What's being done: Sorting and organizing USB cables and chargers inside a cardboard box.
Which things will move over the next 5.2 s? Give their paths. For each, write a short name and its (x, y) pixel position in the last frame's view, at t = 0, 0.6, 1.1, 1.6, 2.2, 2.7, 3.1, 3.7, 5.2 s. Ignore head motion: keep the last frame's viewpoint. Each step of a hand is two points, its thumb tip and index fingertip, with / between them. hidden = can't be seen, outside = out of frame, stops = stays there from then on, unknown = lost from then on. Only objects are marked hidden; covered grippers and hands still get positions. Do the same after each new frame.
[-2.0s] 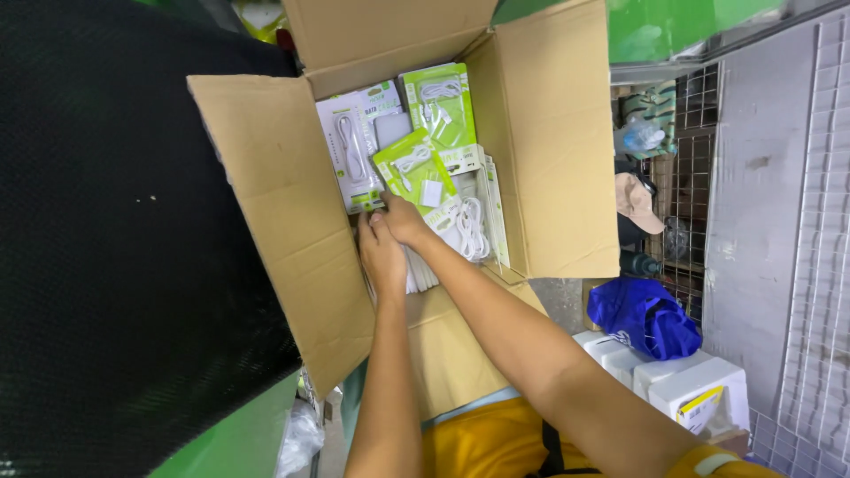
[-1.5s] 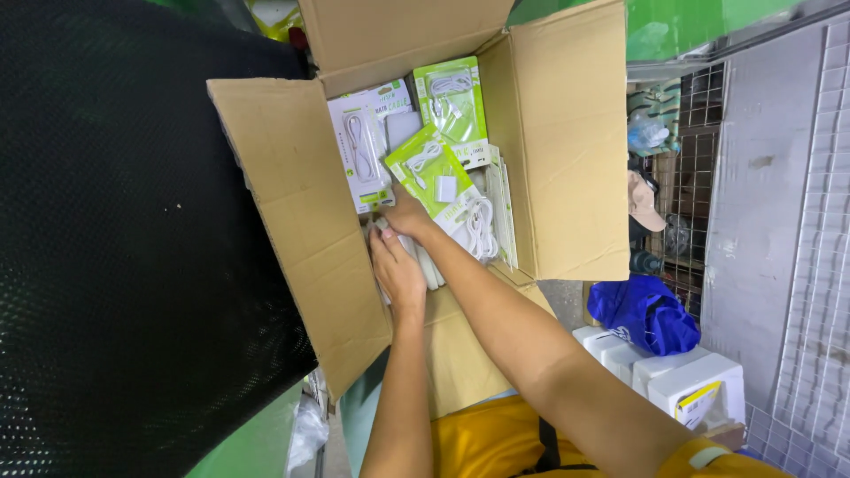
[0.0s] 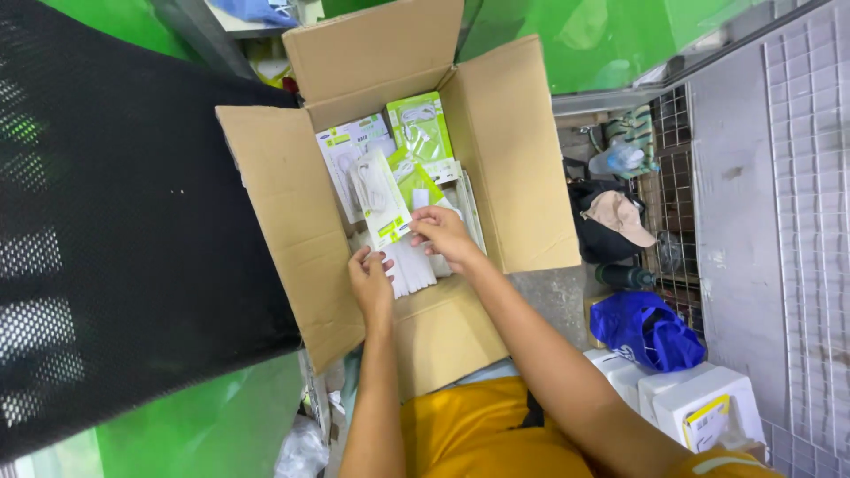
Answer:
white and green cable package: (380, 197) (413, 254) (439, 248) (446, 253) (447, 262) (492, 267) (485, 282) (544, 283) (527, 281)
coiled white USB cable: (375, 189) (409, 245) (439, 239) (445, 244) (443, 257) (486, 268) (488, 294) (530, 289) (512, 295)
left hand: (373, 255)/(370, 249) (397, 278)/(402, 280) (444, 319)/(430, 286) (439, 298)/(426, 289) (451, 284)/(425, 271) (486, 299)/(479, 270) (478, 312)/(507, 293) (482, 323)/(465, 303) (472, 318)/(463, 307)
right hand: (412, 224)/(411, 220) (463, 294)/(458, 286) (478, 302)/(467, 293) (495, 307)/(484, 294) (489, 311)/(482, 295) (524, 295)/(508, 276) (534, 274)/(492, 291) (525, 330)/(491, 267) (523, 343)/(486, 284)

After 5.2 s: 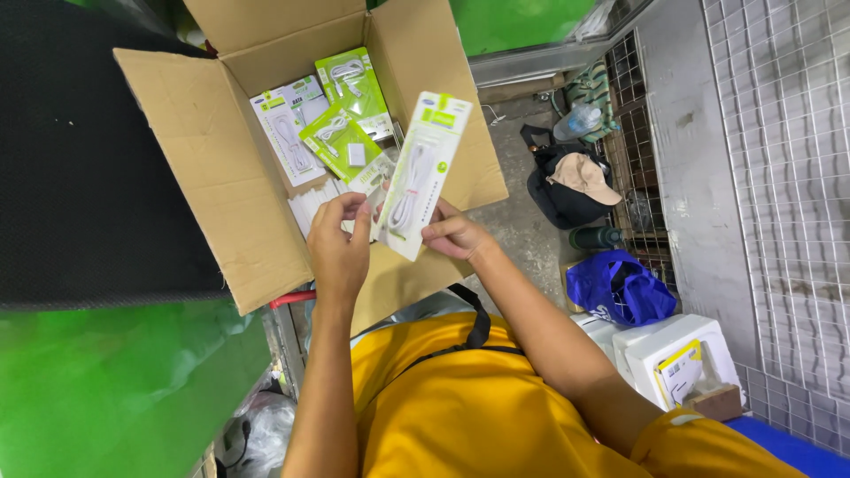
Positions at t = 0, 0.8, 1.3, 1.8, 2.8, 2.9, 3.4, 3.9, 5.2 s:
white and green cable package: (422, 174) (390, 189) (384, 204) (376, 210) (365, 216) (365, 216) (359, 223) (378, 209) (375, 214)
coiled white USB cable: (412, 190) (383, 176) (368, 174) (354, 180) (320, 201) (313, 202) (298, 210) (287, 203) (377, 227)
left hand: (367, 207)/(359, 198) (388, 201)/(372, 195) (376, 199)/(363, 187) (360, 201)/(351, 182) (310, 203)/(310, 207) (304, 202)/(305, 203) (283, 208)/(293, 211) (256, 200)/(270, 206) (363, 200)/(340, 184)
right hand: (426, 235)/(395, 191) (411, 248)/(385, 216) (402, 266)/(374, 220) (400, 270)/(382, 207) (401, 247)/(393, 193) (401, 246)/(394, 194) (397, 257)/(386, 200) (403, 254)/(401, 198) (389, 238)/(385, 231)

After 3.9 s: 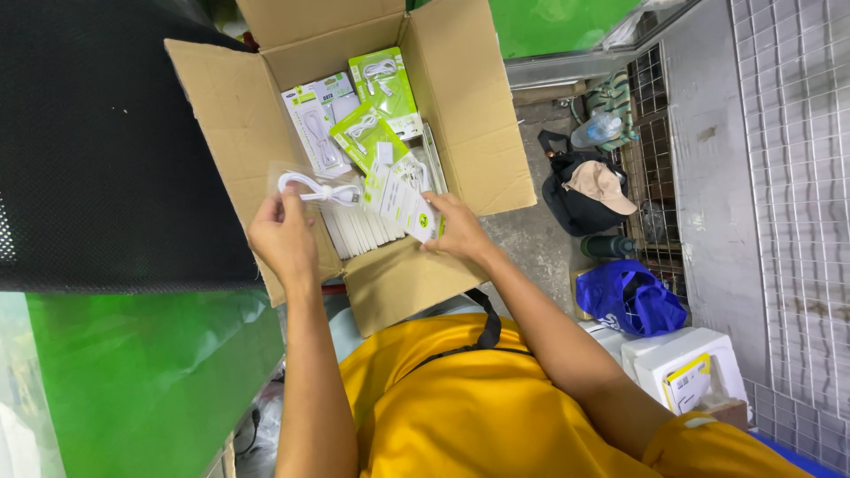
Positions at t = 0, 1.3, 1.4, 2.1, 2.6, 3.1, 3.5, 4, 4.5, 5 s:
white and green cable package: (401, 203) (396, 209) (400, 201) (391, 197) (395, 202) (413, 191) (414, 177) (436, 157) (426, 157) (429, 152)
coiled white USB cable: (317, 191) (397, 221) (400, 217) (383, 203) (395, 207) (405, 197) (398, 198) (395, 193) stops
left hand: (288, 187)/(300, 193) (390, 193)/(369, 176) (390, 198)/(370, 184) (395, 216)/(378, 215) (395, 209)/(398, 214) (407, 201)/(405, 202) (402, 193)/(397, 195) (390, 188)/(376, 190) (391, 192)/(382, 192) (388, 193)/(379, 184)
right hand: (424, 250)/(425, 194) (411, 233)/(406, 226) (413, 228)/(408, 217) (403, 223)/(408, 222) (401, 214)/(403, 198) (413, 207)/(415, 194) (420, 195)/(422, 180) (443, 182)/(445, 165) (432, 184)/(434, 186) (432, 185)/(441, 173)

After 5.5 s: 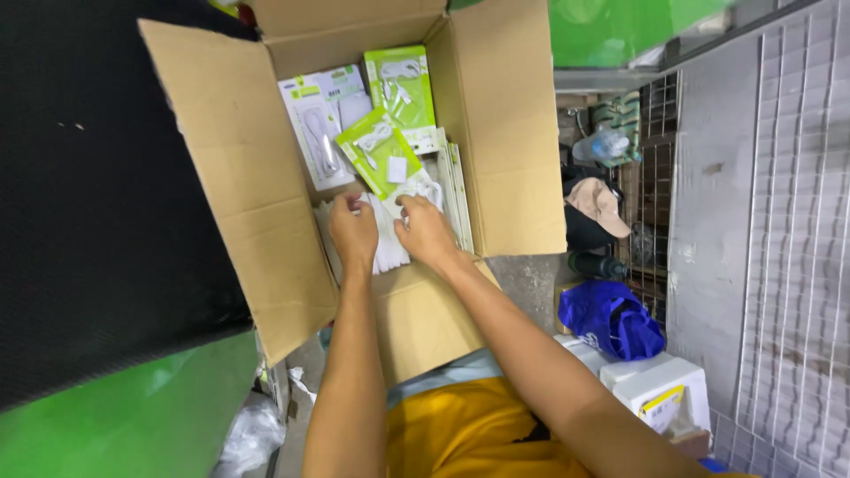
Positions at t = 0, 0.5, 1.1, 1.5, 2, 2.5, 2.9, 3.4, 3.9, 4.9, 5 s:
white and green cable package: (316, 133) (316, 133) (316, 133) (316, 133) (308, 118) (321, 147) (352, 172) (384, 225) (393, 247) (418, 275) (420, 273)
coiled white USB cable: (320, 139) (320, 139) (320, 139) (320, 139) (313, 123) hidden hidden hidden hidden hidden hidden
left hand: (360, 202)/(356, 196) (327, 185)/(320, 182) (350, 214)/(330, 192) (348, 212)/(330, 192) (349, 215)/(333, 194) (337, 229)/(326, 208) (340, 230)/(332, 219) (374, 250)/(377, 246) (388, 281)/(384, 269) (393, 263)/(387, 249) (389, 259)/(384, 248)
right hand: (398, 220)/(399, 202) (333, 178)/(336, 167) (313, 158)/(327, 159) (307, 160)/(323, 158) (298, 152)/(328, 155) (341, 170)/(352, 184) (377, 196)/(383, 211) (424, 256)/(414, 273) (432, 289)/(425, 276) (455, 308)/(452, 290) (455, 306)/(453, 289)

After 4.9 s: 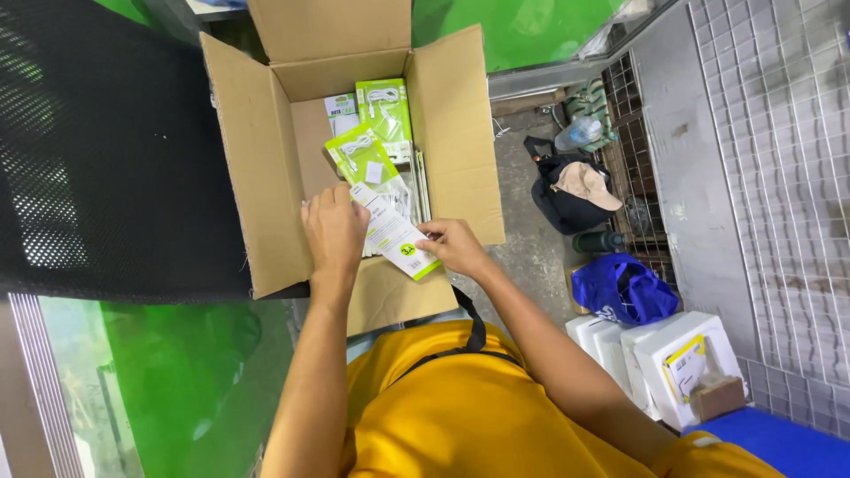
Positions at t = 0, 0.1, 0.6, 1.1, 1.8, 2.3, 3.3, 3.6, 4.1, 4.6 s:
white and green cable package: (390, 231) (392, 230) (389, 226) (389, 206) (368, 226) (373, 221) (354, 216) (363, 216) (369, 224) (368, 239)
coiled white USB cable: hidden hidden hidden hidden hidden hidden (359, 204) (368, 182) (375, 164) (385, 150)
small yellow-green sticker: hidden hidden (336, 192) (343, 207) (352, 226) hidden hidden hidden hidden hidden
left hand: (354, 203)/(347, 191) (352, 203)/(347, 194) (340, 193)/(344, 180) (338, 212)/(341, 208) (365, 220)/(358, 215) (363, 224)/(365, 214) (340, 225)/(359, 214) (347, 227)/(364, 211) (358, 235)/(372, 216) (358, 247)/(366, 229)
right hand: (418, 245)/(416, 233) (419, 244)/(417, 232) (419, 240)/(420, 228) (409, 230)/(407, 226) (378, 233)/(379, 223) (380, 232)/(380, 211) (360, 240)/(375, 226) (363, 220)/(374, 212) (367, 188)/(374, 186) (385, 172)/(383, 169)

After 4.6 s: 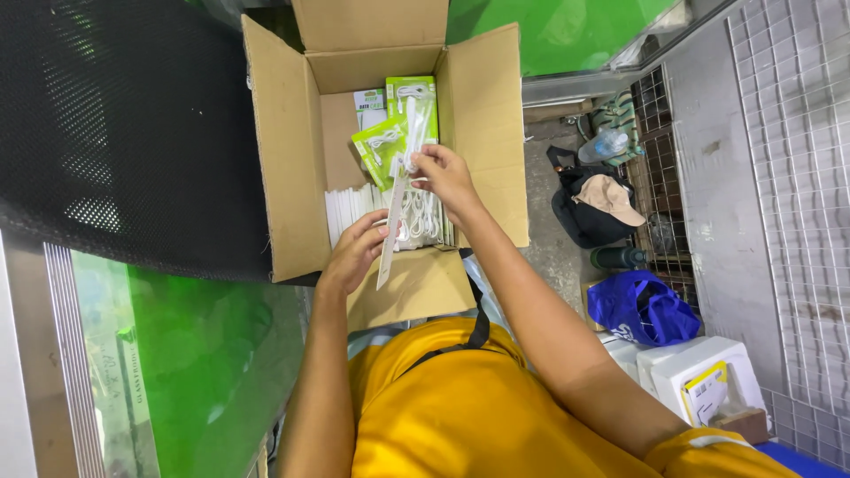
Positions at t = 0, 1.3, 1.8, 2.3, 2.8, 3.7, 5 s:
white and green cable package: (393, 223) (389, 209) (412, 218) (418, 231) (413, 212) (396, 208) (370, 202)
coiled white USB cable: (414, 137) hidden (385, 145) stops
small yellow-green sticker: hidden hidden (355, 218) (366, 208) (380, 203) (371, 202) (353, 196)
left hand: (383, 229)/(392, 213) (373, 218)/(389, 204) (355, 220)/(354, 203) (360, 207)/(356, 196) (375, 205)/(371, 199) (369, 204)/(366, 206) (358, 193)/(355, 196)
right hand: (416, 156)/(414, 153) (403, 217)/(407, 204) (422, 224)/(434, 206) (434, 236)/(441, 218) (428, 221)/(440, 206) (408, 215)/(419, 198) (374, 201)/(371, 181)

